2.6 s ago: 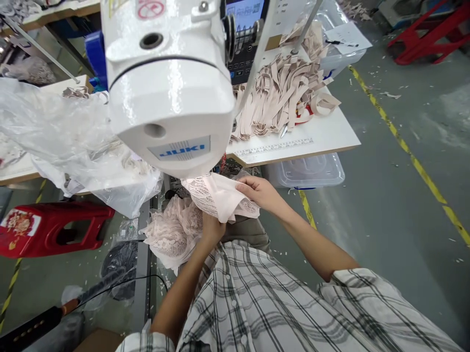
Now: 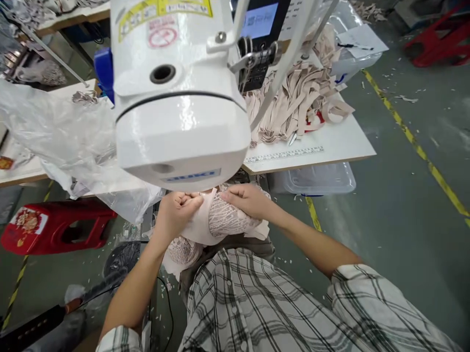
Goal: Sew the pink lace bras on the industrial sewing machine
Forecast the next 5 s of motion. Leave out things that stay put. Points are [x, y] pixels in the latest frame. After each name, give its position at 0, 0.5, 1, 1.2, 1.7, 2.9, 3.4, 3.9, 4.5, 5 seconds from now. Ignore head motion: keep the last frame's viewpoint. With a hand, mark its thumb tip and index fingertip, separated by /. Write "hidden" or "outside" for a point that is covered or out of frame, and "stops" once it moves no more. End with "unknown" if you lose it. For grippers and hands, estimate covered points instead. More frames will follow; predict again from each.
pink lace bra: [219, 214] [215, 208] [212, 210] [218, 209] [237, 225] [213, 205] [210, 206] [221, 202] [242, 242] [212, 211]
left hand: [202, 198]/[193, 212] [192, 195]/[180, 206] [190, 192]/[174, 207] [192, 191]/[179, 205] [249, 260]/[254, 229] [193, 185]/[181, 187] [187, 187]/[178, 190] [188, 187]/[182, 192] [240, 242]/[230, 220] [196, 189]/[192, 195]
right hand: [218, 194]/[238, 203] [216, 189]/[230, 194] [233, 223]/[228, 225] [242, 215]/[240, 221] [258, 251]/[255, 256] [214, 188]/[222, 188] [237, 192]/[215, 187] [249, 186]/[243, 183] [225, 232]/[223, 238] [207, 189]/[228, 192]

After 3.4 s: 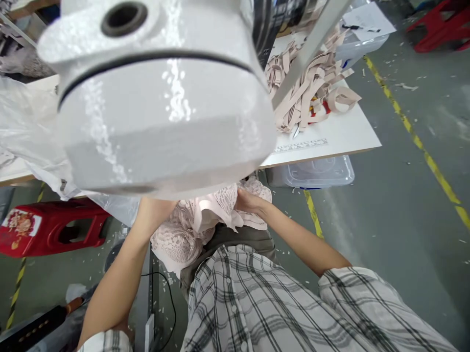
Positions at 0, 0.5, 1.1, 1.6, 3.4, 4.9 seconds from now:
pink lace bra: [209, 207] [221, 204] [247, 258] [209, 214] [240, 208] [248, 227]
pink lace bra: [174, 242] [174, 242] [174, 242] [174, 242] [174, 242] [249, 270]
left hand: [183, 188]/[174, 191] [185, 188]/[178, 193] [243, 247]/[232, 223] [194, 190]/[189, 196] [228, 229]/[230, 217] [229, 239]/[214, 253]
right hand: [238, 191]/[213, 185] [250, 184]/[243, 180] [227, 239]/[225, 244] [205, 189]/[228, 192] [280, 193]/[284, 183] [260, 259]/[249, 229]

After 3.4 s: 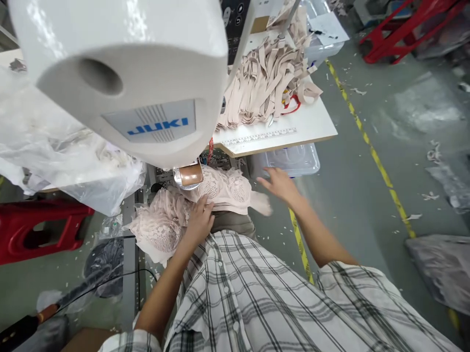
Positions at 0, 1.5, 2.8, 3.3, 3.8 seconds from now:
pink lace bra: [156, 233] [229, 231] [197, 190] [224, 180] [253, 222]
left hand: [212, 213]/[214, 201] [211, 212]/[197, 228] [169, 175]/[160, 190] [166, 172]/[163, 170] [219, 213]/[210, 220]
right hand: [259, 177]/[262, 168] [239, 229]/[230, 206] [217, 202]/[211, 201] [255, 181]/[246, 187] [233, 218]/[221, 210]

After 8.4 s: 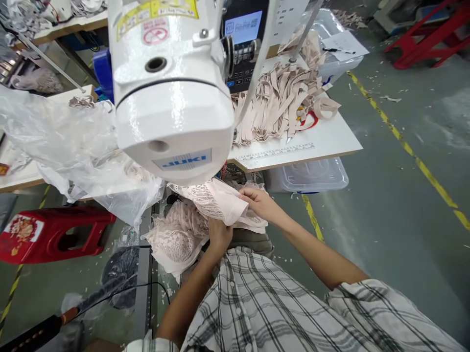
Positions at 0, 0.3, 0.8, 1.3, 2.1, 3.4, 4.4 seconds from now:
pink lace bra: [213, 200] [237, 209] [231, 208] [247, 195] stops
pink lace bra: [173, 244] [173, 244] [167, 233] [175, 247] [229, 242] [211, 193] [229, 225]
right hand: [236, 195]/[241, 204] [267, 191]/[275, 201] [234, 203]/[237, 188] [207, 268]/[199, 243] [238, 239]/[228, 210] [231, 225]/[218, 218] [238, 231]/[230, 231]

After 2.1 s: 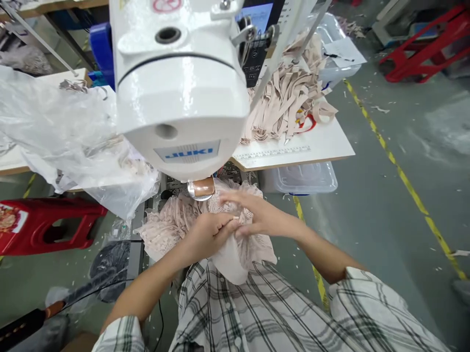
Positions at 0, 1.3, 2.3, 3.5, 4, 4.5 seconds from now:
pink lace bra: [234, 240] [213, 199] [231, 226] [206, 189] [209, 193] [211, 195]
left hand: [235, 220]/[224, 235] [182, 183]/[178, 195] [232, 232]/[223, 240] unknown
right hand: [235, 236]/[226, 207] [227, 222]/[214, 215] [235, 228]/[227, 228] [209, 180]/[217, 178] unknown

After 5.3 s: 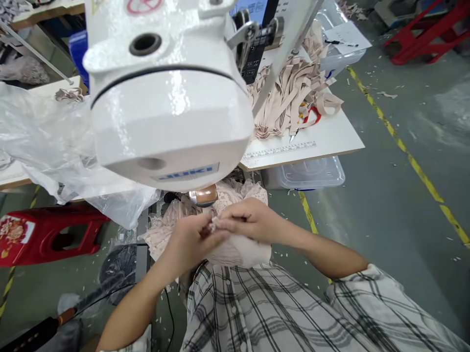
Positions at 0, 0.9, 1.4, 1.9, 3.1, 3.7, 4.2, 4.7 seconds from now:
pink lace bra: [236, 240] [213, 209] [218, 206] [223, 210] [236, 225] [255, 213] [302, 205] [302, 205]
left hand: [229, 232]/[219, 229] [183, 191]/[180, 189] [236, 235]/[216, 214] [208, 224]/[204, 210] [209, 255]/[211, 246] [219, 212]/[226, 208] [212, 199]/[219, 197] [213, 196]/[218, 192]
right hand: [219, 227]/[225, 235] [212, 187]/[226, 194] [232, 189]/[244, 199] [254, 192]/[264, 203] [252, 180]/[243, 186] [239, 177]/[242, 182] unknown

